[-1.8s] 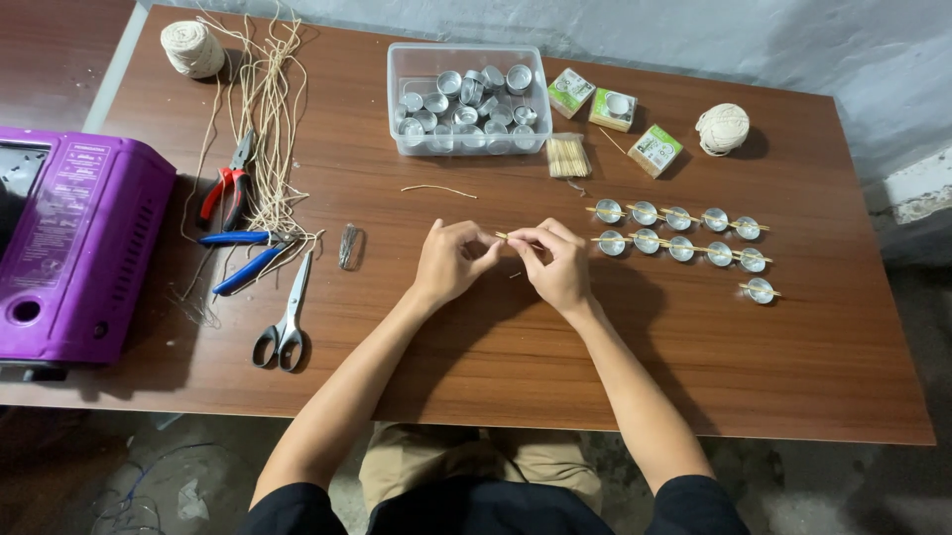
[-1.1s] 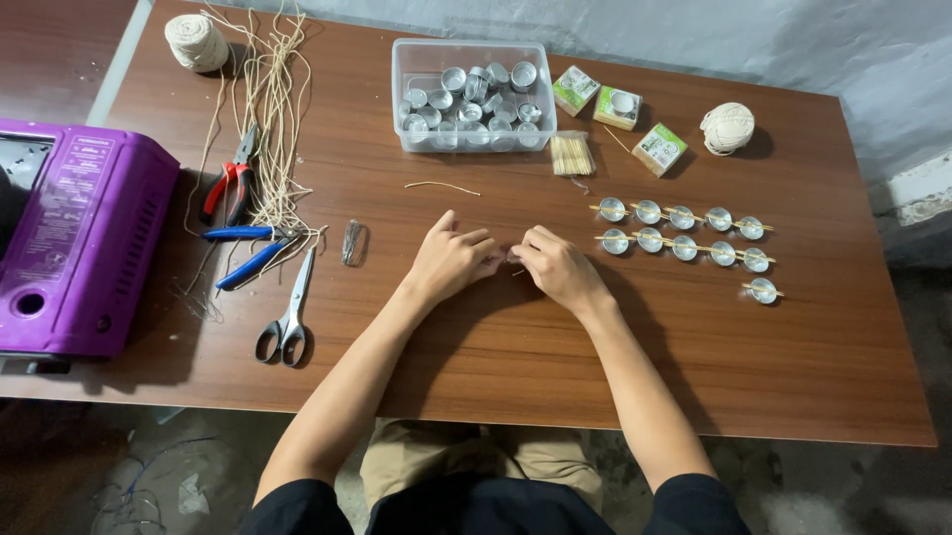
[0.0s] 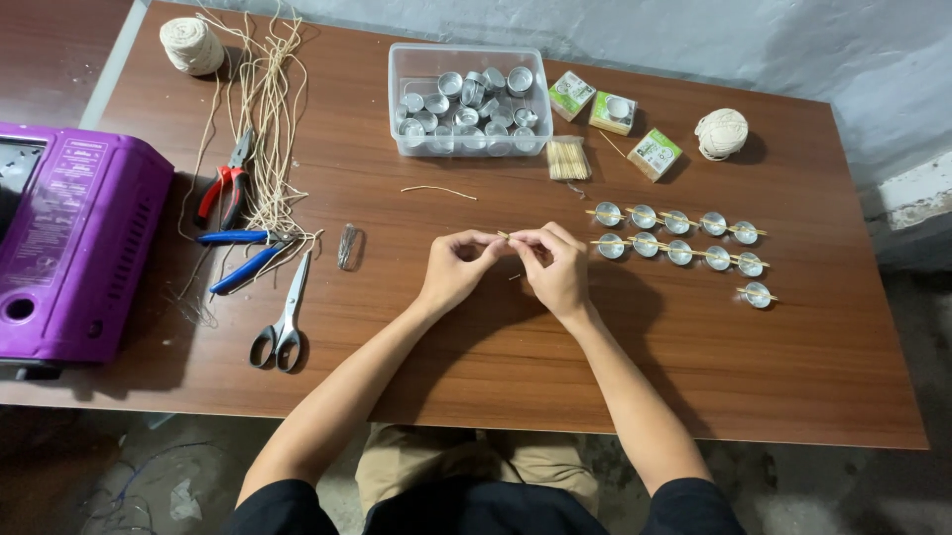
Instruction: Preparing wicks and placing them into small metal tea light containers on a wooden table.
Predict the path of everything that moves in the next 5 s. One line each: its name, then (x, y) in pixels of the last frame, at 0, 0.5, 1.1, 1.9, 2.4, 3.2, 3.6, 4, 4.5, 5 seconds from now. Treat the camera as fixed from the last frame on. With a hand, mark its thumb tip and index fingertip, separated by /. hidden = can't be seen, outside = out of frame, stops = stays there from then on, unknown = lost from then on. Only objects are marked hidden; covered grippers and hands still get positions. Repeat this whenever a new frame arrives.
small wooden stick: (503, 236) (504, 240) (504, 242) (503, 233) (519, 231) (497, 257) (496, 253) (494, 250) (494, 250) (489, 234)
red-handled needle-nose pliers: (231, 174) (231, 174) (231, 174) (231, 174) (231, 174) (231, 172) (223, 142) (432, 198) (543, 223) (552, 221)
left hand: (507, 245)/(506, 240) (505, 242)/(505, 238) (502, 241)/(505, 242) (506, 236)/(508, 240) (501, 254)/(501, 239) (256, 205)/(188, 182) (238, 188)/(192, 158) (443, 244)/(430, 207) (471, 233)/(484, 211) (475, 227)/(472, 219)
right hand: (513, 240)/(512, 237) (509, 243)/(508, 239) (505, 247)/(506, 238) (513, 239)/(508, 234) (521, 235)/(522, 218) (492, 258)/(493, 253) (490, 255)/(491, 252) (498, 246)/(498, 215) (528, 225)/(532, 235) (529, 217)/(520, 212)

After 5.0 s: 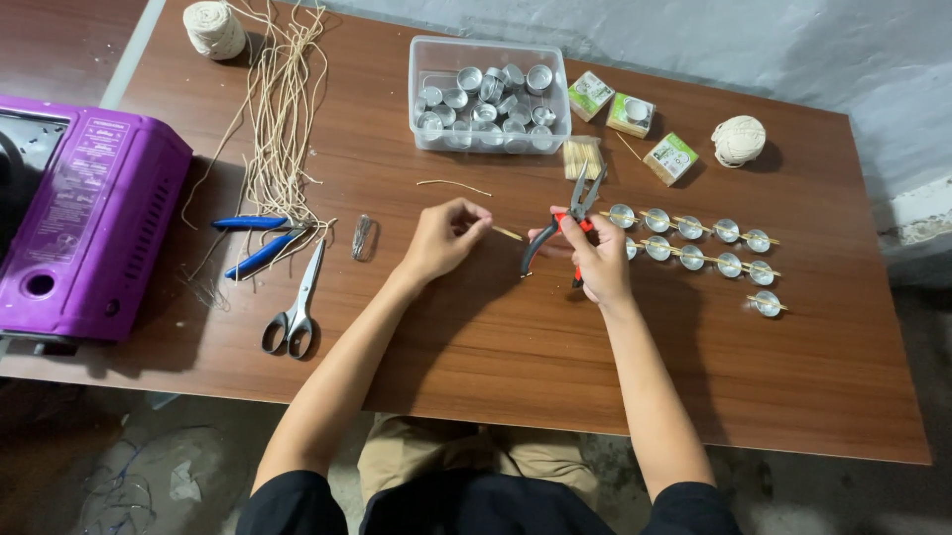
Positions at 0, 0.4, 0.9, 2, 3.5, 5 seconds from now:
red-handled needle-nose pliers: (573, 220) (553, 231) (545, 242) (543, 243) (529, 252) (528, 250)
left hand: (489, 223)/(487, 215) (485, 221)/(476, 185) (496, 232)/(480, 175) (499, 223)/(493, 214) (501, 225)/(495, 213) (494, 222)/(473, 212)
right hand: (546, 215)/(538, 211) (541, 229)/(530, 223) (516, 253)/(529, 234) (512, 252)/(537, 267) (523, 264)/(540, 276) (524, 254)/(541, 273)

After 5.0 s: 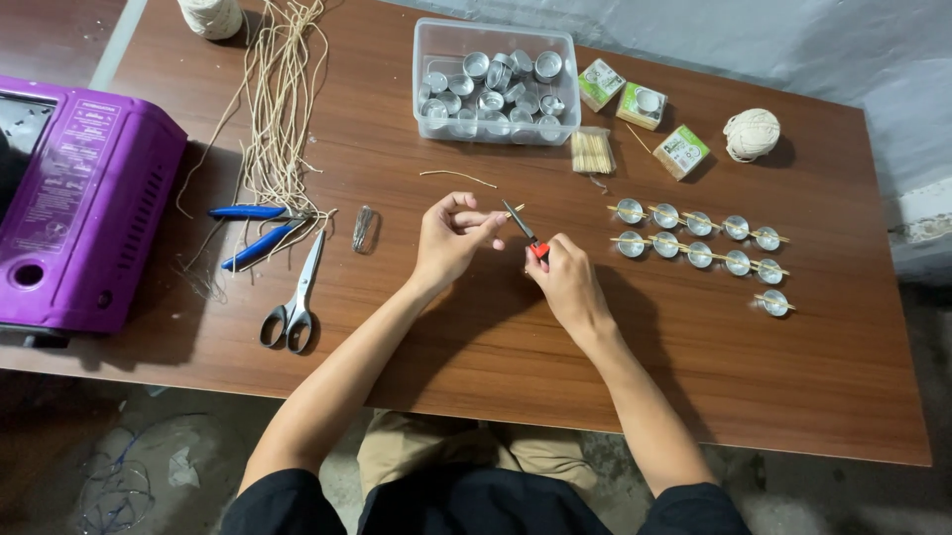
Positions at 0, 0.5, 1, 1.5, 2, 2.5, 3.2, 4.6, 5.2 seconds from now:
small wooden stick: (507, 214) (503, 209) (501, 207) (500, 210) (501, 209) (500, 213) (488, 196) (476, 227) (476, 227)
red-handled needle-nose pliers: (537, 248) (539, 246) (544, 246) (538, 250) (535, 253) (534, 254) (538, 256) (533, 229) (481, 215)
left hand: (502, 217)/(480, 207) (500, 214)/(482, 203) (499, 213)/(498, 203) (501, 218)/(504, 211) (492, 217)/(498, 211) (494, 221)/(495, 212) (485, 202)/(490, 199) (539, 257)/(529, 229) (499, 240)/(488, 243)
right hand: (532, 251)/(548, 271) (528, 249)/(548, 270) (533, 250)/(554, 275) (531, 256)/(552, 280) (526, 258)/(549, 280) (524, 260)/(545, 283) (525, 260)/(549, 282) (539, 229)/(524, 249) (540, 244)/(543, 232)

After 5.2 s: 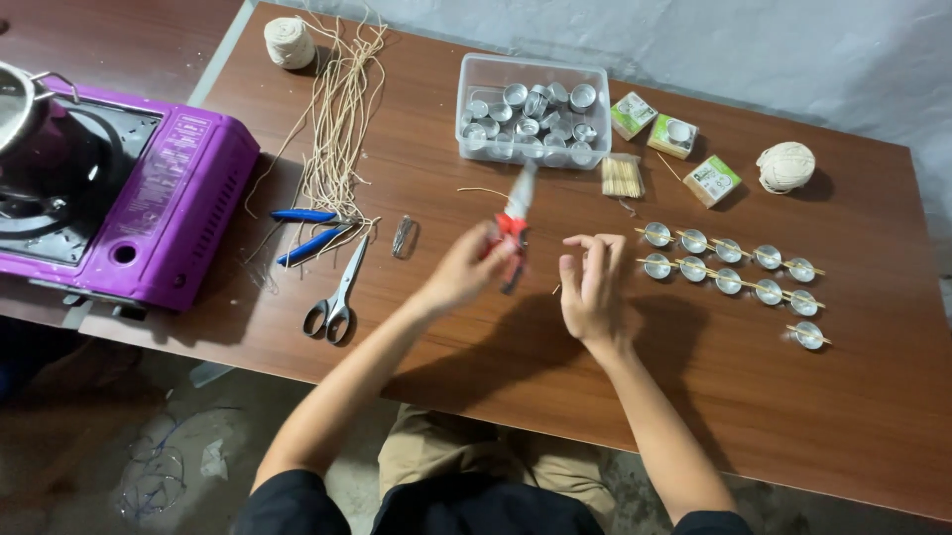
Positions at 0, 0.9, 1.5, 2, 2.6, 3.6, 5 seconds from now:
small wooden stick: (506, 238) (506, 238) (529, 232) (561, 259) (556, 259) (563, 258) (524, 230)
red-handled needle-nose pliers: (510, 226) (337, 154) stops
black-handled scissors: (339, 299) (339, 299) (339, 299) (339, 299) (351, 300) (396, 303) (396, 303)
left hand: (527, 251)/(516, 254) (347, 182)/(317, 154) (507, 227)/(504, 202) (558, 265)/(552, 257) (359, 313)/(342, 301) (548, 267)/(548, 256) (514, 242)/(507, 237)
right hand: (565, 256)/(569, 246) (543, 255)/(544, 244) (548, 248)/(550, 242) (566, 272)/(569, 269) (573, 266)/(574, 267) (574, 266)/(575, 265) (585, 134)/(581, 122)

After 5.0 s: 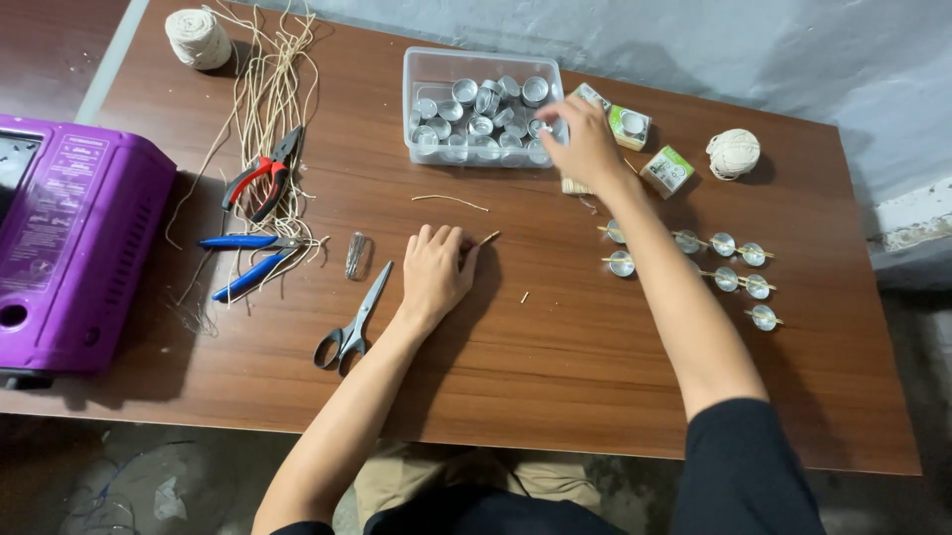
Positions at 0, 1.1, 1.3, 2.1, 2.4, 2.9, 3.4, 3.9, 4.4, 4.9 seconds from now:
small wooden stick: (485, 241) (485, 239) (486, 239) (488, 249) (497, 242) (512, 259) (500, 255) (501, 258) (520, 286) (524, 290)
metal tea light cup: hidden (509, 112) (546, 86) (532, 262) (521, 268) stops
left hand: (475, 250)/(467, 246) (473, 245)/(462, 248) (474, 245)/(464, 247) (471, 249)/(456, 247) (482, 246)/(477, 244) (502, 257)/(500, 245) (497, 247)/(500, 244) (509, 258)/(504, 252) (526, 292)/(521, 292) (526, 294)/(523, 279)
right hand: (539, 131)/(535, 119) (495, 129)/(510, 127) (535, 99)/(551, 76) (531, 283)/(531, 228) (521, 290)/(528, 234) (525, 267)/(523, 254) (540, 290)/(535, 276) (531, 311)/(538, 299) (539, 292)/(543, 289) (537, 294)/(540, 289)

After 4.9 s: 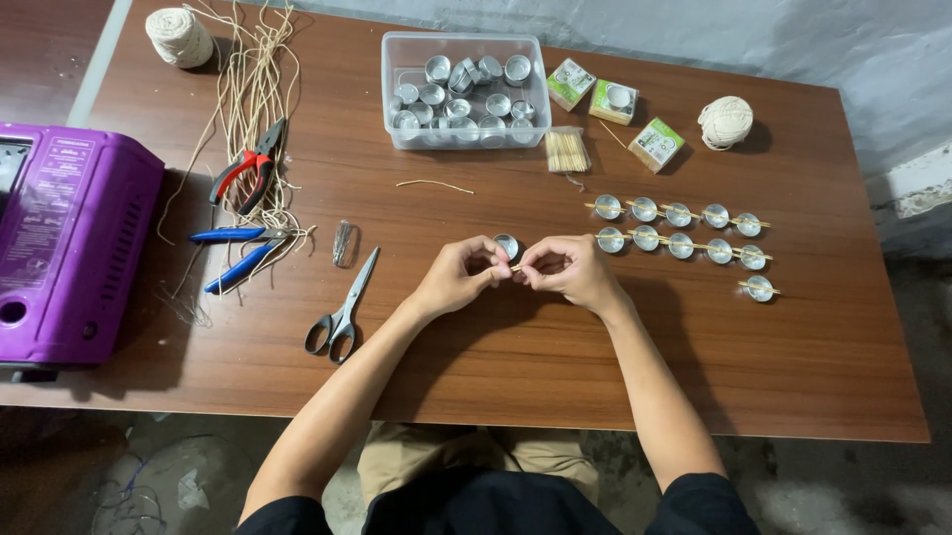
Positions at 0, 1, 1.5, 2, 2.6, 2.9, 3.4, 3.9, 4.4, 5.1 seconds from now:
small wooden stick: (509, 269) (506, 254) stops
left hand: (512, 274)/(509, 259) (504, 260)/(501, 242) (496, 249)/(488, 229) (501, 249)/(489, 223) (501, 250)/(485, 221) (502, 248)/(487, 222) (499, 248)/(486, 225) (499, 248)/(486, 228) (502, 248)/(490, 227) (505, 254)/(493, 230)
right hand: (521, 272)/(523, 267) (516, 261)/(513, 258) (519, 252)/(516, 248) (509, 252)/(506, 250) (513, 248)/(510, 243) (514, 248)/(508, 243) (511, 247)/(506, 245) (512, 245)/(507, 250) (513, 244)/(507, 247) (511, 252)/(508, 251)

